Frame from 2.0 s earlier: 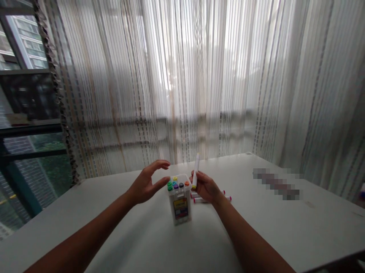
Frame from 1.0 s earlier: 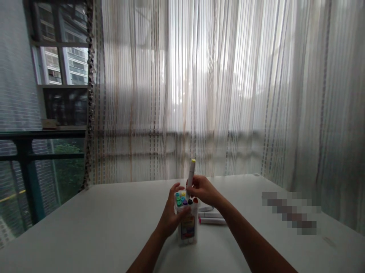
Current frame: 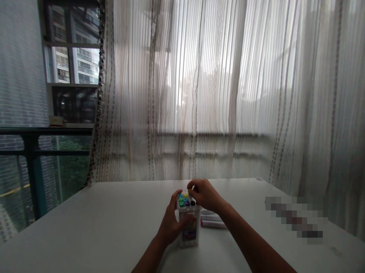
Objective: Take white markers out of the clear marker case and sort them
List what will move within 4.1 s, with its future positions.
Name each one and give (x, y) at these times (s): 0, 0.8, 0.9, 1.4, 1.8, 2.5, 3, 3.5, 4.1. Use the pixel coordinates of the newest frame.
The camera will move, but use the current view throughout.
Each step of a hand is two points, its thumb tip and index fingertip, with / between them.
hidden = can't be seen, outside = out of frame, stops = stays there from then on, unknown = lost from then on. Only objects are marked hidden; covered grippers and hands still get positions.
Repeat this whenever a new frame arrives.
left hand: (191, 213)/(181, 191) (180, 206)/(177, 189) (180, 198)/(181, 188) (180, 197)/(181, 186) (168, 248)/(172, 246) outside (211, 254)/(217, 252) (182, 203)/(184, 194) (196, 215)/(185, 188)

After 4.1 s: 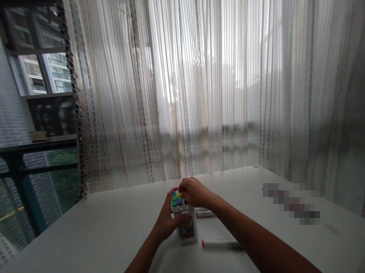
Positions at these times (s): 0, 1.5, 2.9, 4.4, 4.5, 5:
white marker with red caps: (208, 214) (227, 214) (218, 233) stops
white marker with dark blue caps: hidden (201, 209) (203, 200) hidden hidden (200, 206)
left hand: (188, 215)/(178, 188) (187, 219)/(176, 194) (188, 219)/(181, 198) (186, 217)/(181, 199) (186, 216)/(181, 199) (187, 216)/(174, 189)
right hand: (184, 194)/(179, 194) (205, 214)/(203, 204) (209, 205)/(208, 200) (183, 212)/(184, 210) (183, 212)/(184, 210) (197, 189)/(197, 193)

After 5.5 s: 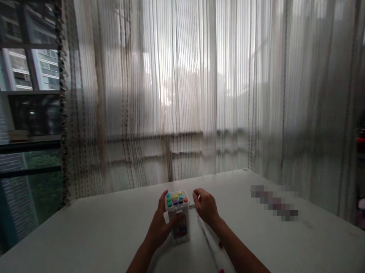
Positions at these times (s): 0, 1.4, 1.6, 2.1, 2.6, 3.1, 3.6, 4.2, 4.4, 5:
right hand: (195, 192)/(192, 195) (195, 204)/(194, 203) (195, 205)/(194, 205) (194, 208)/(193, 207) (193, 210)/(192, 208) stops

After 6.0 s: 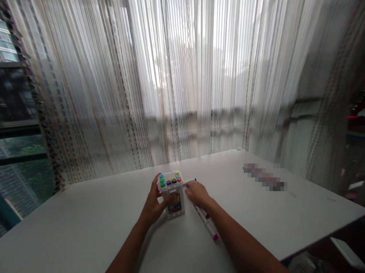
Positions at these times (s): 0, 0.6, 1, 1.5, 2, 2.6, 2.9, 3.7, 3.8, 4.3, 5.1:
white marker with pink caps: (205, 221) (205, 221) (205, 221) (205, 221) (205, 221) (205, 219) (204, 218) (197, 223) (197, 224) (188, 226) (193, 227)
white marker with red caps: (204, 212) (204, 212) (204, 212) (204, 212) (204, 212) (205, 213) (205, 213) (200, 218) (200, 219) (193, 218) (196, 220)
right hand: (187, 189)/(185, 187) (186, 190)/(185, 186) (186, 190)/(185, 186) (189, 187)/(187, 184) (189, 189)/(187, 188) (191, 191)/(191, 190) (192, 191)/(191, 190) (192, 192)/(190, 192) (192, 192)/(190, 192) (190, 192)/(188, 194) (184, 197)/(186, 194)

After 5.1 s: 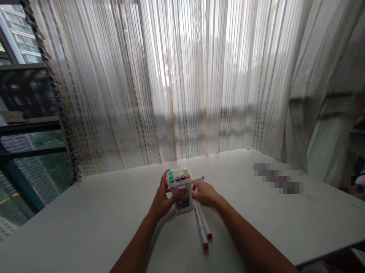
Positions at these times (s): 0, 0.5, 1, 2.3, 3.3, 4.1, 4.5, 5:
white marker with pink caps: (200, 224) (198, 216) stops

